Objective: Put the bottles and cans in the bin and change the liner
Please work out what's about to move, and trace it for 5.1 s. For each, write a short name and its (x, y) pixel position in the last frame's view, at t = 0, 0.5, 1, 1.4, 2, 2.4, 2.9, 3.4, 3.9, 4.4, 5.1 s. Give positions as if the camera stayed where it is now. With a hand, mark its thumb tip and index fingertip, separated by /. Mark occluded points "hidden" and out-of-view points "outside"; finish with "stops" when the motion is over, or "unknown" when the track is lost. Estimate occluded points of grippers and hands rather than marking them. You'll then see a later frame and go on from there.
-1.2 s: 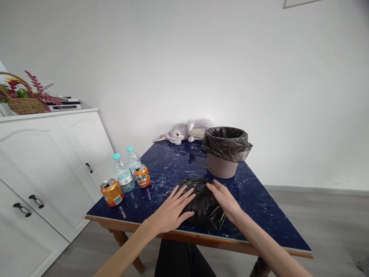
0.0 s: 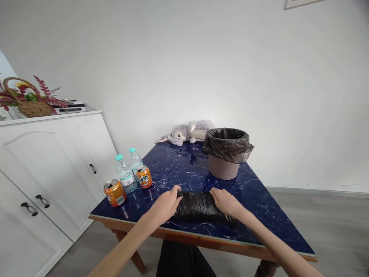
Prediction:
spare black bin bag: (199, 207) (200, 199) (198, 201) (221, 198) (240, 195) stops
mauve plastic waste bin: (224, 162) (224, 162) (224, 162) (224, 162) (224, 162) (224, 162) (224, 162) (224, 162) (224, 162) (202, 163) (183, 191)
translucent black bin liner: (228, 145) (228, 145) (228, 145) (228, 145) (228, 145) (228, 145) (228, 145) (228, 145) (228, 145) (201, 147) (184, 167)
left hand: (183, 195)/(184, 192) (199, 218)/(208, 201) (183, 208)/(191, 195) (166, 196)/(169, 189) (167, 196)/(170, 189) (168, 199)/(169, 193) (167, 198)/(169, 194) (162, 194)/(165, 192) (161, 194)/(164, 193) (161, 195)/(164, 196) (160, 197)/(164, 197)
right hand: (212, 193)/(212, 199) (189, 205)/(188, 190) (199, 204)/(199, 192) (224, 201)/(223, 189) (227, 212)/(224, 195) (236, 206)/(234, 197) (234, 208)/(232, 210) (234, 207)/(232, 208) (232, 151)/(234, 139) (205, 148)/(208, 146) (195, 170)/(195, 162)

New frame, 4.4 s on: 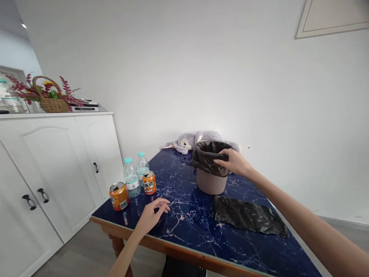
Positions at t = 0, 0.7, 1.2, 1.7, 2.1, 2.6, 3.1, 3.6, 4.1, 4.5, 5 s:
mauve plastic waste bin: (212, 175) (195, 202) stops
translucent black bin liner: (212, 158) (196, 178) (199, 176) stops
clear bottle with teal cap: (142, 167) (142, 167) (142, 167) (144, 166) (154, 146) (194, 156) hidden hidden hidden hidden hidden
clear bottle with teal cap: (131, 178) (131, 178) (131, 178) (131, 178) (131, 178) (131, 178) (131, 178) (133, 179) (187, 137) hidden hidden
left hand: (168, 204)/(169, 205) (166, 205)/(169, 206) (167, 205)/(170, 206) (146, 154)/(143, 150) (153, 137)/(150, 131) (198, 147)/(198, 139) (183, 152)/(181, 155) (140, 163)/(133, 160) (175, 134)/(176, 127) (199, 159)/(199, 150) (153, 179)/(151, 168)
right hand: (216, 159)/(219, 159) (210, 182)/(209, 174) (224, 221)/(223, 224) stops

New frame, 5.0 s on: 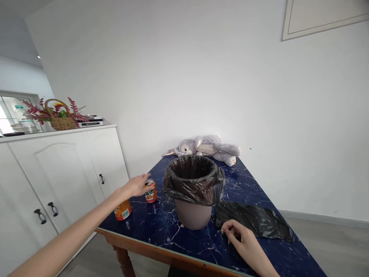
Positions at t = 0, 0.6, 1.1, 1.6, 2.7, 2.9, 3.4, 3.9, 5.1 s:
translucent black bin liner: (194, 180) (194, 180) (194, 180) (194, 180) (194, 180) (194, 180) (193, 181) (190, 180) (192, 158)
orange soda can: (150, 192) (152, 196) (182, 151) (192, 175) hidden hidden hidden hidden hidden
left hand: (154, 187)/(152, 177) (156, 188)/(153, 180) (182, 154)/(179, 138) (140, 184)/(139, 170) (180, 154)/(179, 150) (165, 161)/(168, 165) unknown
right hand: (225, 228)/(223, 232) (224, 228)/(222, 232) (224, 227)/(222, 231) (225, 228)/(223, 232) (225, 227)/(223, 231) (224, 227)/(222, 231) (224, 173)/(218, 184) (214, 167)/(217, 169) (220, 139)/(226, 139)

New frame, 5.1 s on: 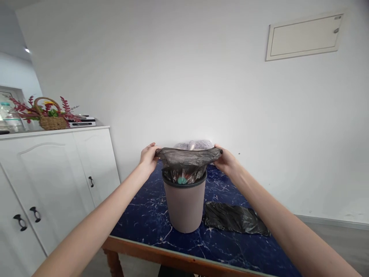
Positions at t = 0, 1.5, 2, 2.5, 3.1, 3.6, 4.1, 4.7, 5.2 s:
translucent black bin liner: (186, 163) (264, 154) (221, 217) (202, 196) (200, 215) (211, 233) (204, 241) (197, 235) (193, 235)
left hand: (162, 149)/(154, 143) (179, 130)/(174, 126) unknown
right hand: (211, 147)/(216, 147) (306, 63)/(331, 48) (225, 140)/(232, 137) (206, 143)/(208, 139) (252, 173)/(256, 187) (246, 168)/(251, 181) (193, 219)/(193, 180) (179, 193)/(187, 200) (210, 178)/(206, 192)

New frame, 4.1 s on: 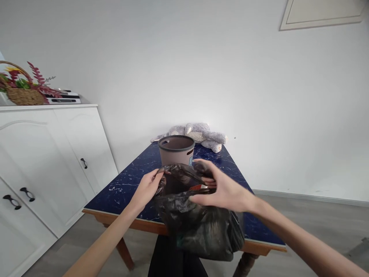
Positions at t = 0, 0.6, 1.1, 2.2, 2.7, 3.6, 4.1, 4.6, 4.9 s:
translucent black bin liner: (202, 217) (194, 213) (190, 213) (201, 225) (198, 228) (191, 228) (176, 234) (184, 230) (185, 228)
left hand: (165, 170)/(170, 174) (173, 214)/(170, 164) (158, 178)/(159, 175) (198, 194)/(198, 187) (194, 186)/(188, 173) (170, 173)/(170, 186) (190, 199)/(198, 183) (171, 201)/(163, 178) (168, 198)/(168, 203)
right hand: (193, 198)/(192, 161) (176, 173)/(184, 181) (210, 158)/(204, 172) (186, 158)/(189, 177) (176, 167)/(168, 176) (175, 185)/(179, 182) unknown

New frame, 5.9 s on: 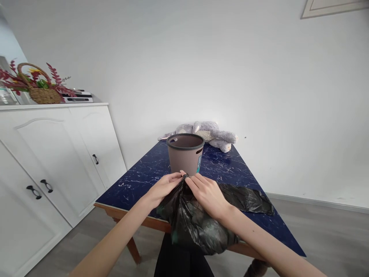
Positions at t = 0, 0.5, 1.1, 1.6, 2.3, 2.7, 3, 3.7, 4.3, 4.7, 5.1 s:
spare black bin bag: (243, 199) (243, 199) (243, 199) (243, 199) (243, 199) (243, 199) (243, 199) (243, 199) (243, 199) (234, 199) (235, 193)
translucent black bin liner: (199, 221) (200, 224) (199, 221) (196, 221) (236, 193) (237, 162) (230, 164) stops
left hand: (187, 177)/(188, 180) (186, 177)/(184, 180) (176, 179)/(170, 182) (173, 181)/(170, 185) (162, 186)/(162, 187) (163, 187)/(162, 189) (163, 188)/(162, 190) (162, 188)/(162, 190) (163, 188)/(162, 190) (164, 187)/(163, 189) (185, 187)/(192, 191)
right hand: (191, 184)/(187, 186) (198, 194)/(188, 190) (211, 203)/(207, 209) (193, 204)/(190, 196) (237, 160)/(239, 163) (237, 145)/(237, 146) (228, 152)/(228, 152) (211, 161)/(205, 153) (219, 203)/(220, 208) (238, 191)/(237, 188) (243, 206)/(240, 203)

